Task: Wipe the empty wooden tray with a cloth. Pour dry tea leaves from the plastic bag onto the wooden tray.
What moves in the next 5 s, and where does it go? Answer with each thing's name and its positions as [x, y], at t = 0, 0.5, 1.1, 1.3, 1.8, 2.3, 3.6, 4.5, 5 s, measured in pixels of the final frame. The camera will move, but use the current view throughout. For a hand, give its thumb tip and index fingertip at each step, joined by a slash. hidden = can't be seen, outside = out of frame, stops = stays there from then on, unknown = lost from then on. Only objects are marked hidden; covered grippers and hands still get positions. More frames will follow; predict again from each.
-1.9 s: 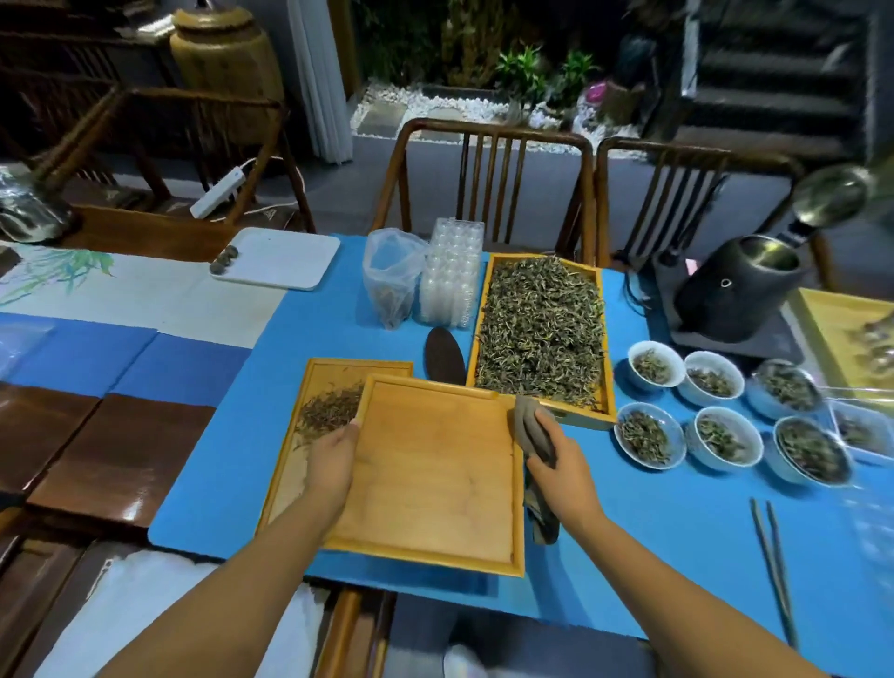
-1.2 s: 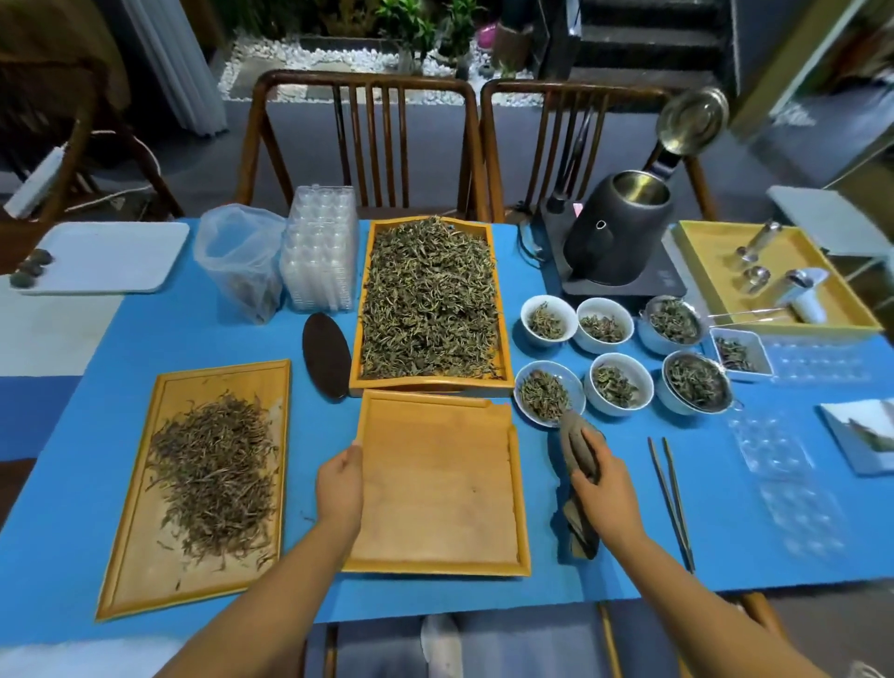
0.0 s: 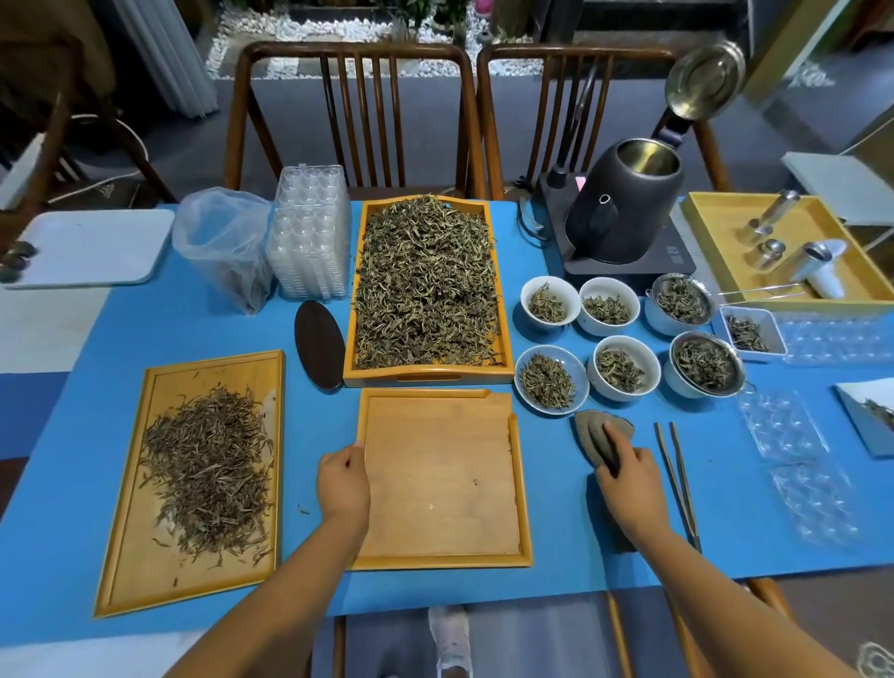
clear plastic bag: [228, 249] [228, 249] [228, 249] [228, 249] [228, 249] [226, 236] [236, 239] [367, 356] [432, 480]
small batch of dry tea leaves: hidden hidden hidden hidden [209, 239] [205, 235] [213, 266] [360, 393] [429, 518]
left hand: [354, 443]/[363, 474] [355, 446]/[359, 451] [292, 325]/[291, 339] [244, 303]/[239, 313] [198, 285]/[164, 281] [234, 267]/[206, 231] [194, 239]/[186, 211] [341, 336]/[323, 309] [417, 460]/[402, 435]
right hand: [599, 463]/[607, 423] [601, 459]/[609, 420] [552, 344]/[563, 308] [477, 289]/[483, 252] [283, 273]/[296, 233] [239, 257]/[264, 224] [231, 287]/[276, 244] [375, 386]/[391, 342] [436, 506]/[449, 459]

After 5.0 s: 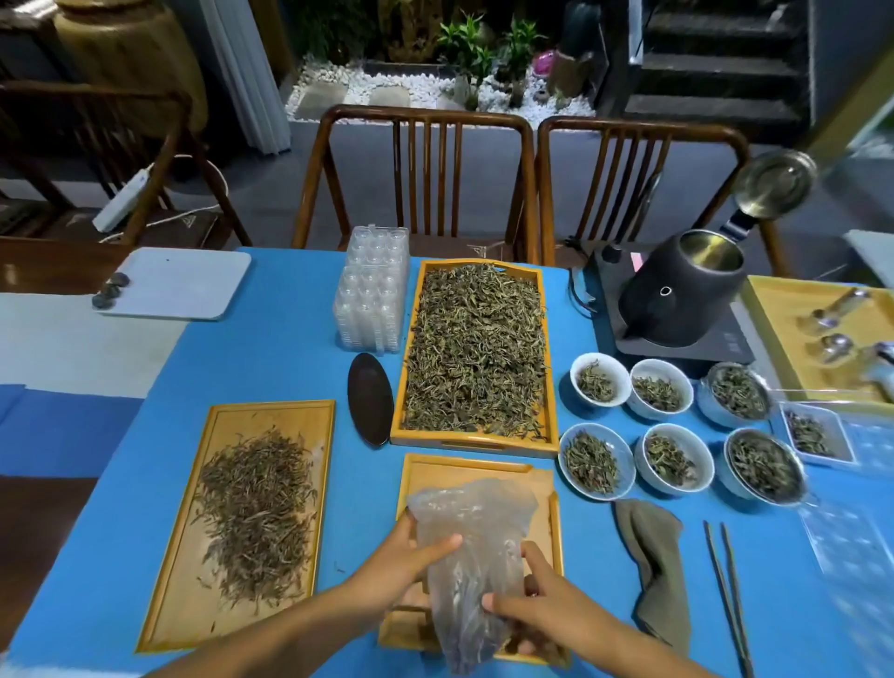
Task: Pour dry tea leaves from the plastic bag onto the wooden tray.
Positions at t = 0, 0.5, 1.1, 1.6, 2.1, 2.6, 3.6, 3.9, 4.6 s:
clear plastic bag: [472, 562] [483, 586] [490, 596] [492, 591] [499, 577] [499, 566] [493, 553] [502, 556] [514, 542]
small batch of dry tea leaves: [469, 608] [481, 633] [501, 643] [503, 632] [512, 605] [508, 585] [486, 559] [469, 545] [456, 521]
left hand: [460, 541]/[445, 508] [470, 560]/[455, 528] [476, 562]/[465, 553] [477, 554]/[478, 568] [480, 542]/[493, 578] [480, 540]/[493, 571] [472, 530]/[493, 555] [478, 531]/[500, 563] [487, 520]/[509, 552]
right hand: [478, 598]/[491, 542] [492, 629]/[504, 584] [499, 619]/[519, 587] [500, 593]/[521, 600] [508, 564]/[530, 596] [505, 542]/[529, 575] [493, 505]/[528, 536] [498, 504]/[539, 534] [511, 488]/[556, 520]

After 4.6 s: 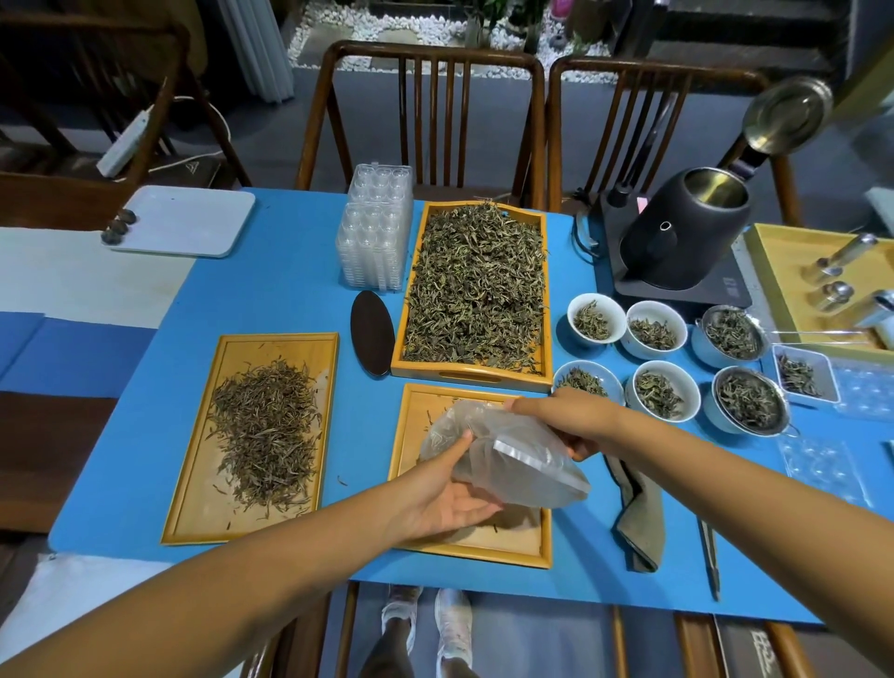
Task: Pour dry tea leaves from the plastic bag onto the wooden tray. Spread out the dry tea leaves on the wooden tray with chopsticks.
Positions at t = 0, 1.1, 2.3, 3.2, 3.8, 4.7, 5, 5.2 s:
clear plastic bag: [503, 454] [502, 451] [369, 279] [366, 278] [382, 290] [383, 322] stops
small batch of dry tea leaves: [450, 433] [472, 460] stops
left hand: [479, 433]/[498, 465] [485, 430]/[489, 446] [348, 276]/[341, 250] [341, 271]/[334, 256] [356, 305]/[339, 260] [441, 374]/[423, 353] [479, 408]/[465, 398] [471, 424]/[457, 419]
right hand: [502, 403]/[542, 432] [516, 405]/[534, 441] [377, 282]/[387, 275] [355, 293]/[355, 293] [393, 310]/[392, 305] [542, 393]/[539, 378] [632, 441]/[627, 441] [676, 465]/[672, 452]

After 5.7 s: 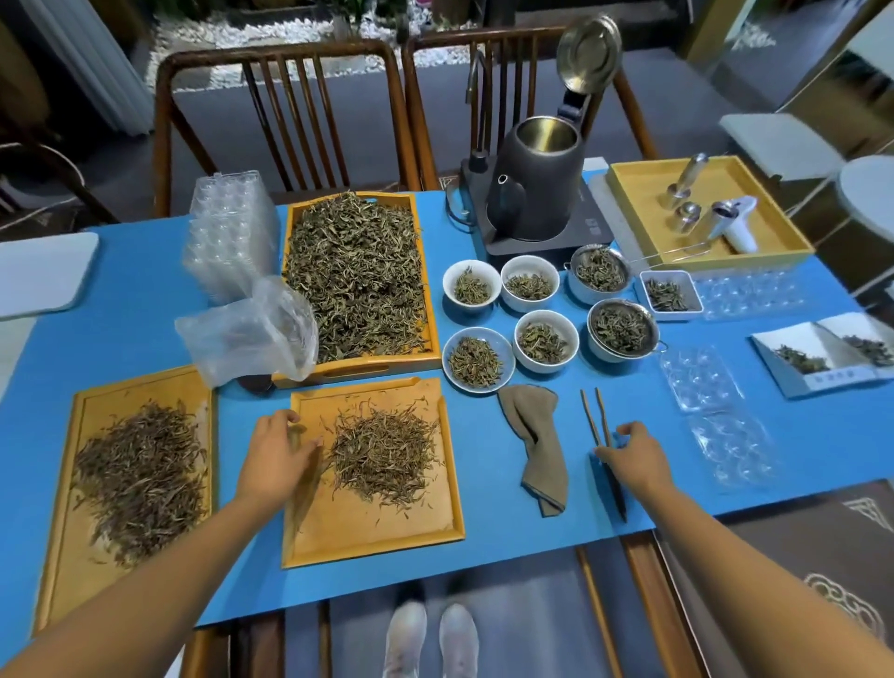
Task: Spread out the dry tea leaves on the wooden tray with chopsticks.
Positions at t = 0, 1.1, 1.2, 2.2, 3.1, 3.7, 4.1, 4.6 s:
pair of dark wooden chopsticks: [605, 450] [487, 419] [451, 434] [389, 483] [378, 444] [379, 448] [370, 451] [367, 474]
left hand: [316, 438]/[298, 421] [287, 480]/[286, 457] [286, 481]/[287, 457] [288, 484]/[290, 452] stops
right hand: [595, 450]/[619, 435] [489, 452]/[502, 439] [458, 470]/[467, 454] [405, 513]/[413, 493] [389, 468]/[399, 458] [389, 473]/[399, 460] [381, 471]/[392, 457] [381, 494]/[389, 475]

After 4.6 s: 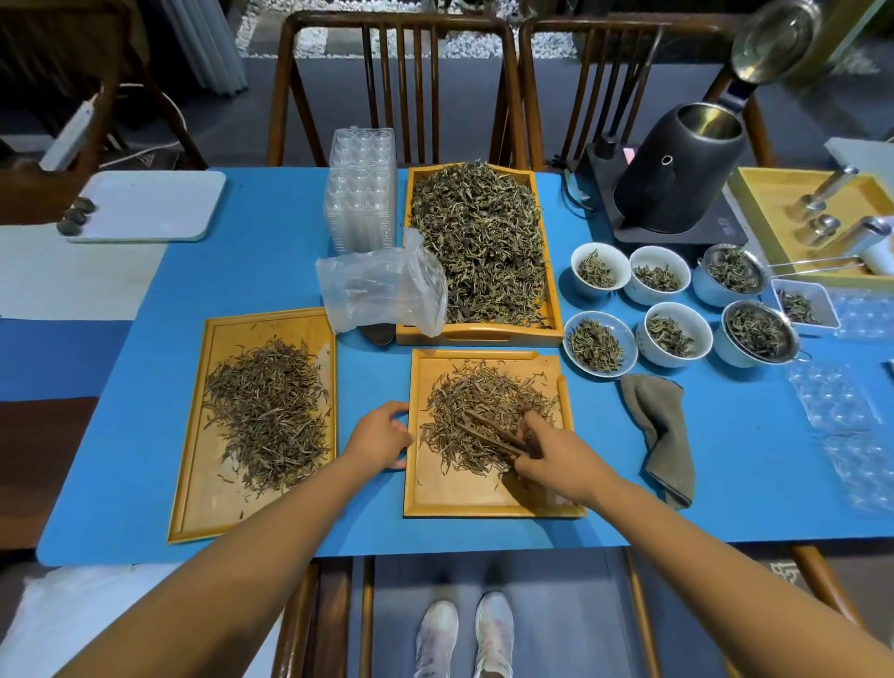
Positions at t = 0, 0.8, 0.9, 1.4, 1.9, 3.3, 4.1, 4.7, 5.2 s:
pair of dark wooden chopsticks: [497, 436] [479, 411] [482, 410] [492, 446] [494, 467] [542, 466] [557, 494] [570, 484] [571, 457]
right hand: [512, 458]/[519, 441] [495, 431]/[501, 417] [498, 432]/[506, 418] [511, 471]/[515, 453] [511, 495]/[519, 476] [559, 497]/[566, 479] [582, 529]/[583, 509] [590, 517]/[594, 502] [582, 490]/[591, 478]

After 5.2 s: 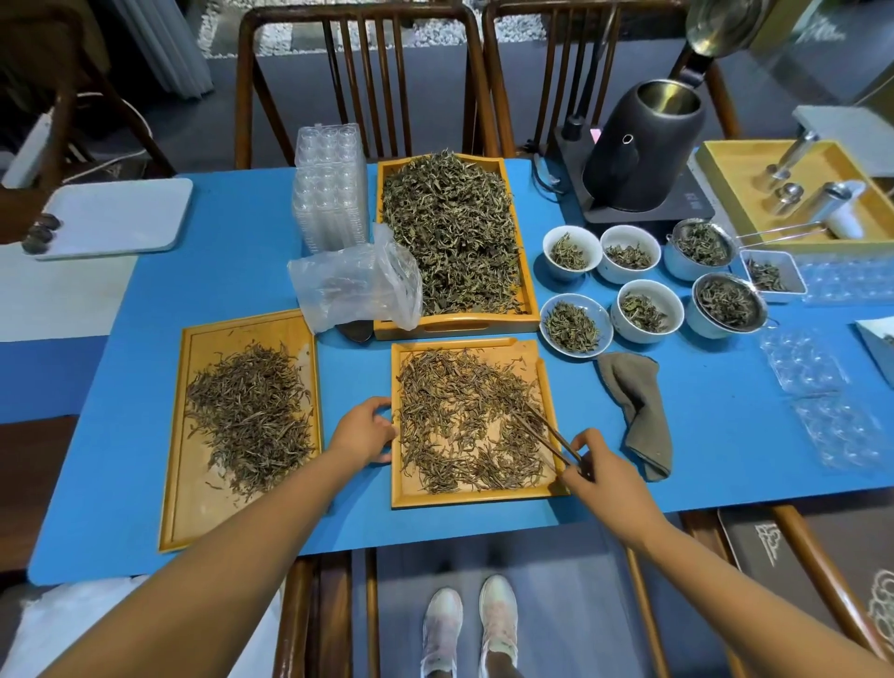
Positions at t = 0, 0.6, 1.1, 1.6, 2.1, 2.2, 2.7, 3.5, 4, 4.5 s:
pair of dark wooden chopsticks: [550, 438] [528, 404] [524, 391] [495, 388] [505, 419] [511, 433] [507, 442] [454, 479] [464, 482] [465, 478]
right hand: [562, 469]/[571, 456] [543, 436]/[552, 426] [537, 417]/[546, 409] [510, 413]/[517, 402] [522, 444]/[528, 431] [529, 459]/[534, 444] [525, 470]/[529, 457] [480, 503]/[484, 492] [497, 509]/[501, 498] [493, 507]/[499, 496]

